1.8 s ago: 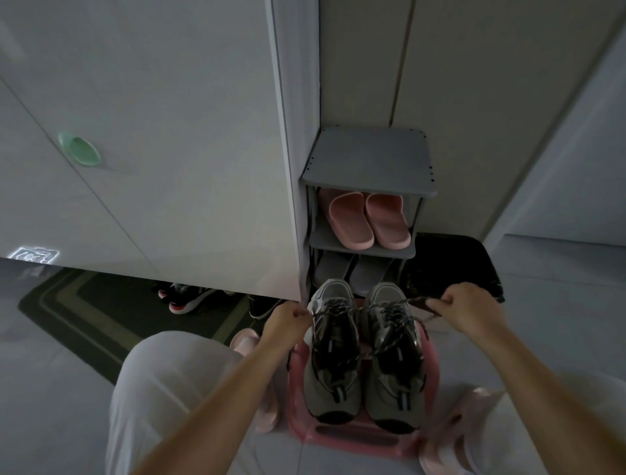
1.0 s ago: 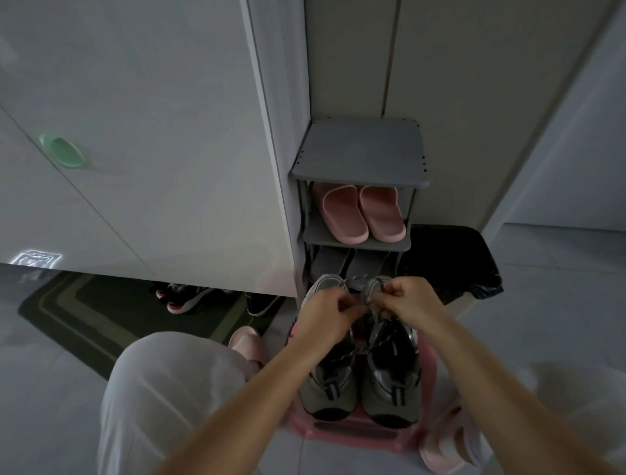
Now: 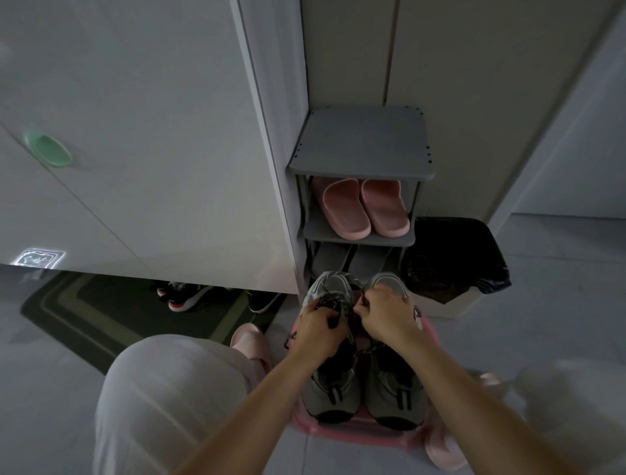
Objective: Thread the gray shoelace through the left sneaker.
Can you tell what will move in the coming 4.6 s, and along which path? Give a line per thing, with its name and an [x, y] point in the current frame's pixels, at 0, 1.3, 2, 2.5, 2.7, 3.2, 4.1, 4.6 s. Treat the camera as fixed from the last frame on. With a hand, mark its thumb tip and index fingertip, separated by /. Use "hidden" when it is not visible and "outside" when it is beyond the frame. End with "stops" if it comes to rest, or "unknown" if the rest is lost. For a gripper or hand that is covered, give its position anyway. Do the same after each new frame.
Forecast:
gray patterned shoelace: [350, 299] [329, 308] [323, 307] [332, 305] [324, 308] [320, 307] [308, 260] [296, 290]
left hand: [345, 322]/[337, 336] [321, 309]/[327, 312] [302, 305]/[308, 306] [323, 308]/[326, 315] [310, 311]/[307, 323] [302, 299]/[295, 322] [300, 278]/[302, 285] [294, 306]/[291, 314]
right hand: [357, 300]/[365, 304] [342, 343]/[357, 349] [342, 321]/[356, 326] [344, 322]/[357, 328] [340, 320]/[356, 329] [338, 322]/[354, 330] [324, 247]/[325, 252] [311, 271]/[310, 269]

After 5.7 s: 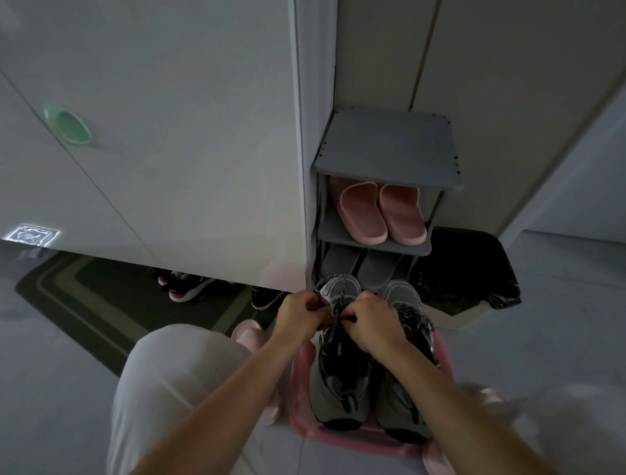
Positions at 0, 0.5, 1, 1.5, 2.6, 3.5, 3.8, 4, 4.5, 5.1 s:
gray patterned shoelace: [335, 311] [340, 312] [354, 311] [342, 307] [372, 307] [367, 297] [371, 300] [371, 299] [362, 303] [354, 311]
left hand: [329, 311]/[328, 311] [344, 318]/[333, 323] [338, 318]/[329, 312] [335, 318]/[316, 298] [335, 315]/[325, 332] [369, 307]/[367, 312] [350, 338]/[340, 323] [341, 335]/[336, 313] [355, 329]/[358, 316] [351, 321]/[355, 322]
right hand: [336, 316]/[335, 312] [338, 316]/[335, 315] [405, 309]/[410, 320] [348, 307]/[351, 299] [460, 293]/[477, 307] [367, 297]/[370, 302] [389, 297]/[388, 300] [387, 297]/[388, 306] [373, 315]/[379, 322] [358, 334]/[371, 339]

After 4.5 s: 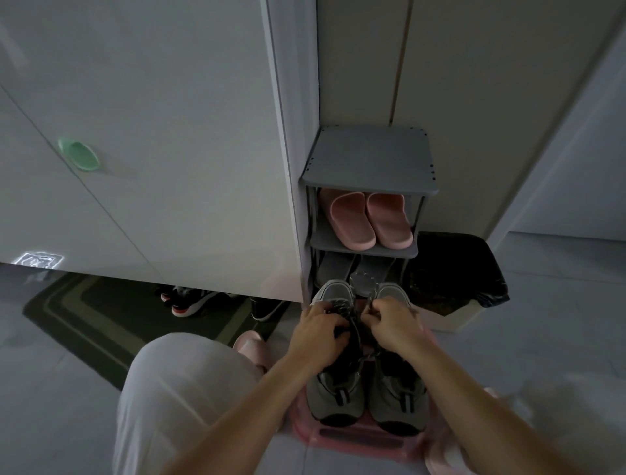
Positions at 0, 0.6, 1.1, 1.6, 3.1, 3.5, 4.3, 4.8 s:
gray patterned shoelace: [352, 304] [345, 312] [322, 318] [346, 316] [329, 321] [331, 318] [328, 297] [328, 313]
left hand: [346, 328]/[349, 317] [343, 321]/[347, 322] [279, 320]/[284, 321] [338, 320]/[342, 300] [316, 336]/[308, 348] [317, 319]/[308, 330] [321, 304]/[318, 303] [320, 319]/[318, 317]
right hand: [363, 314]/[368, 320] [349, 332]/[362, 337] [350, 333]/[373, 351] [346, 331]/[361, 328] [351, 330]/[350, 303] [345, 329]/[350, 309] [334, 295]/[334, 291] [331, 322]/[334, 321]

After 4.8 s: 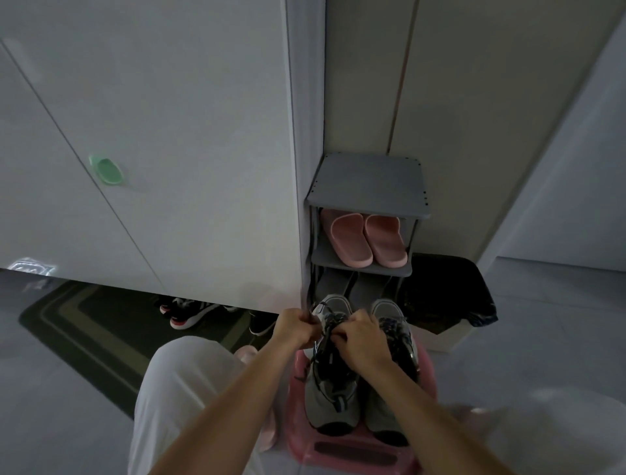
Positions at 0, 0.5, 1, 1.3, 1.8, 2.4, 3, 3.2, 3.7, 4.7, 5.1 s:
gray patterned shoelace: [328, 325] [329, 329] [330, 327] [329, 328] [339, 331] [341, 338] [340, 332] stops
left hand: [320, 330]/[319, 328] [324, 331]/[321, 329] [331, 330]/[328, 330] [328, 333]/[324, 335] [329, 338]/[314, 326] [328, 336]/[321, 332] [329, 333]/[324, 334] [330, 334]/[327, 336] [325, 329]/[323, 330] [317, 316]/[321, 326] [321, 319]/[320, 322]
right hand: [330, 333]/[333, 333] [327, 341]/[330, 341] [338, 339]/[332, 345] [333, 339]/[330, 341] [384, 333]/[377, 337] [371, 355]/[373, 360] [350, 332]/[352, 331] [348, 334]/[349, 334] [353, 334]/[357, 333] [358, 315]/[351, 321] [348, 322]/[349, 324]

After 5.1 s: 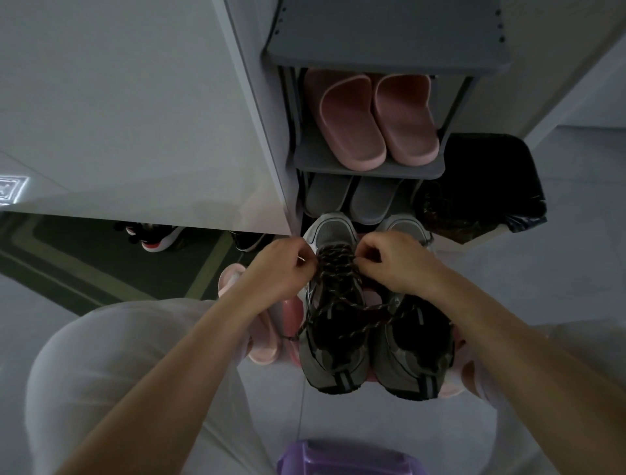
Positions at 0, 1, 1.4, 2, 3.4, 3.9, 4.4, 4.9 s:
left hand: [313, 257]/[313, 258] [317, 246]/[317, 246] [333, 282]/[325, 249] [330, 286]/[328, 269] [332, 310]/[334, 300] [360, 311]/[342, 316] [417, 278]/[405, 268] [391, 265]/[397, 269]
right hand: [351, 258]/[352, 259] [347, 243]/[348, 244] [345, 288]/[365, 282] [349, 290]/[343, 263] [332, 320]/[334, 319] [404, 326]/[383, 316] [427, 274]/[440, 282] [435, 270]/[440, 281]

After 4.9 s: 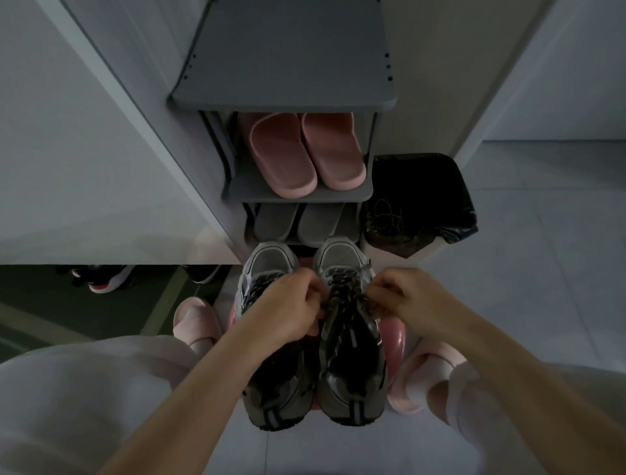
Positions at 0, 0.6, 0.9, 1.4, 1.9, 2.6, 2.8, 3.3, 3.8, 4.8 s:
left hand: [320, 289]/[326, 292] [325, 281]/[328, 282] [328, 282]/[324, 283] [330, 281]/[327, 280] [323, 282]/[327, 277] [323, 266]/[320, 266] [324, 267]/[324, 260] [343, 317]/[337, 308] [348, 342]/[334, 336] [337, 308]/[338, 283]
right hand: [361, 291]/[365, 301] [362, 278]/[361, 288] [360, 286]/[363, 291] [365, 280]/[361, 277] [370, 292]/[384, 306] [359, 275]/[358, 279] [360, 270]/[357, 271] [352, 309]/[372, 305] [387, 361]/[384, 359] [348, 309]/[349, 283]

